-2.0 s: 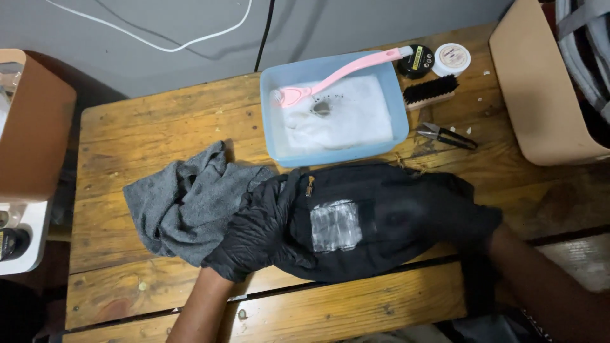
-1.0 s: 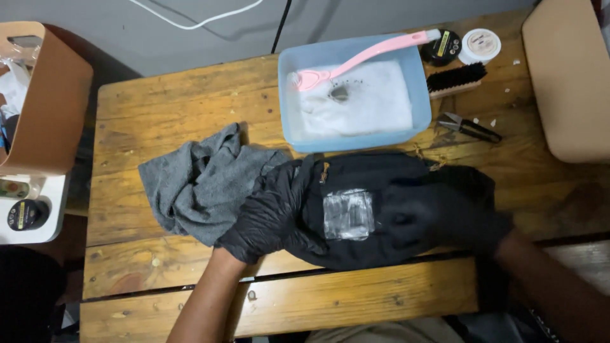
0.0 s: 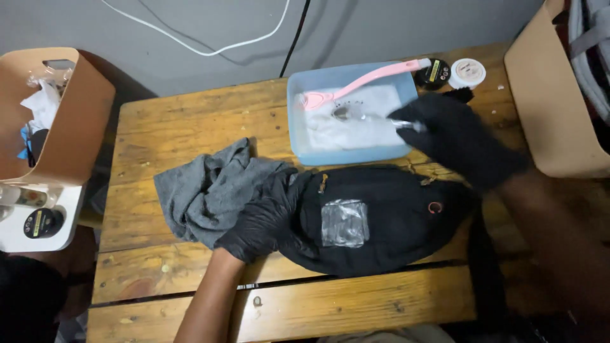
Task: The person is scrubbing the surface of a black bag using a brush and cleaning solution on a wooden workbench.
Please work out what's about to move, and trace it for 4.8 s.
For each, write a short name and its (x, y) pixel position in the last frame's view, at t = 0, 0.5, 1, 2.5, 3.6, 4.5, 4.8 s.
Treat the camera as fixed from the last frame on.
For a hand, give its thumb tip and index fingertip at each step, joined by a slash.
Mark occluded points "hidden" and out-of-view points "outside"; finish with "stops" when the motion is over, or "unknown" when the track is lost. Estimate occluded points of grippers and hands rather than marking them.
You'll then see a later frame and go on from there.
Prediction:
small clear toothbrush: (389, 121) (376, 104) (427, 129) (401, 206) (379, 214) (392, 114) (399, 225)
left hand: (322, 224)/(310, 170) (300, 209)/(284, 187) (301, 188)/(282, 192) (354, 261)/(348, 189) (352, 256)/(345, 192) (342, 240)/(341, 184) (346, 244)/(345, 190)
right hand: (400, 131)/(395, 123) (386, 99)/(384, 107) (447, 136)/(444, 130) (425, 213)/(415, 202) (400, 217)/(389, 202) (410, 120)/(398, 109) (429, 225)/(419, 210)

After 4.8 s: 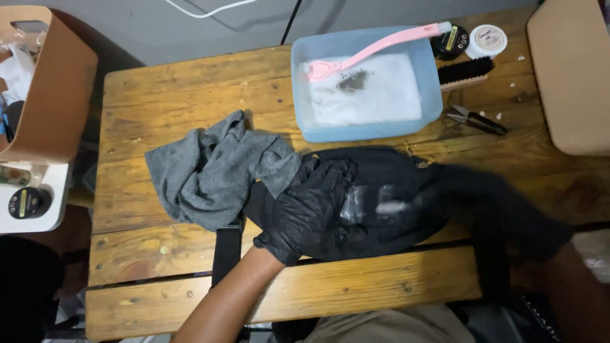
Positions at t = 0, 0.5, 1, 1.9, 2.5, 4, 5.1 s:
small clear toothbrush: (410, 205) (391, 203) (395, 212) (386, 183) (413, 217) (415, 230) (395, 213)
left hand: (355, 225)/(354, 167) (358, 222)/(356, 169) (357, 230)/(356, 168) (365, 231)/(358, 169) (361, 228)/(354, 168) (327, 162)/(330, 150) (322, 168)/(317, 169)
right hand: (442, 205)/(432, 189) (410, 197)/(411, 193) (428, 198)/(409, 187) (409, 200)/(402, 177) (446, 205)/(433, 180) (411, 267)/(407, 255) (388, 238)/(393, 217)

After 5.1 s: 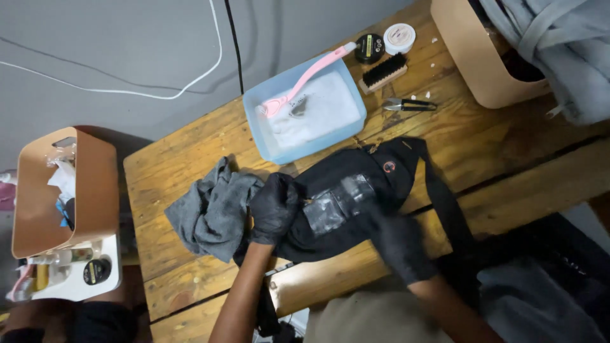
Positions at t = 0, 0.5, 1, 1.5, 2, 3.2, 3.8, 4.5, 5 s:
small clear toothbrush: (364, 203) (381, 194) (382, 200) (361, 212) (378, 205) (360, 210) (310, 98) (339, 120) (355, 213)
left hand: (290, 185)/(286, 187) (290, 187)/(289, 186) (293, 187)/(288, 188) (300, 184)/(291, 186) (295, 186)/(287, 186) (291, 189)/(286, 186) (301, 185)/(291, 170) (298, 188)/(291, 170) (295, 184)/(290, 179)
right hand: (364, 224)/(364, 207) (387, 224)/(384, 213) (404, 215)/(376, 201) (387, 230)/(372, 207) (386, 228)/(384, 216) (368, 236)/(363, 221) (315, 104)/(320, 98) (347, 134)/(346, 118) (374, 238)/(366, 214)

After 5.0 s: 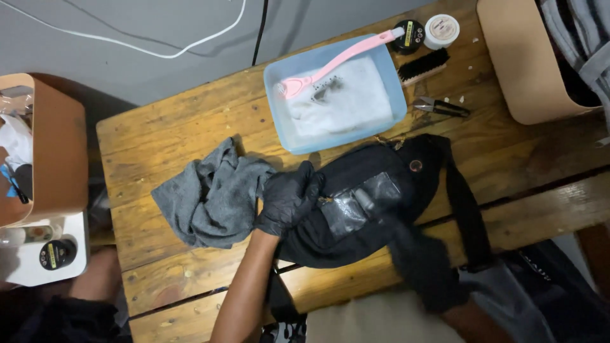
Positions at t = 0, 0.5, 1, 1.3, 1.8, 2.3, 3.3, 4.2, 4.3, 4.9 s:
small clear toothbrush: (375, 213) (384, 198) (388, 213) (411, 205) (388, 205) (368, 217) (383, 196) (380, 228) (388, 226) (406, 200)
right hand: (393, 241)/(387, 215) (388, 235)/(387, 214) (399, 244)/(397, 233) (414, 240)/(408, 224) (389, 231)/(390, 215) (377, 249)/(376, 236) (383, 225)/(384, 209) (400, 249)/(396, 234) (403, 247)/(401, 238) (403, 238)/(410, 224)

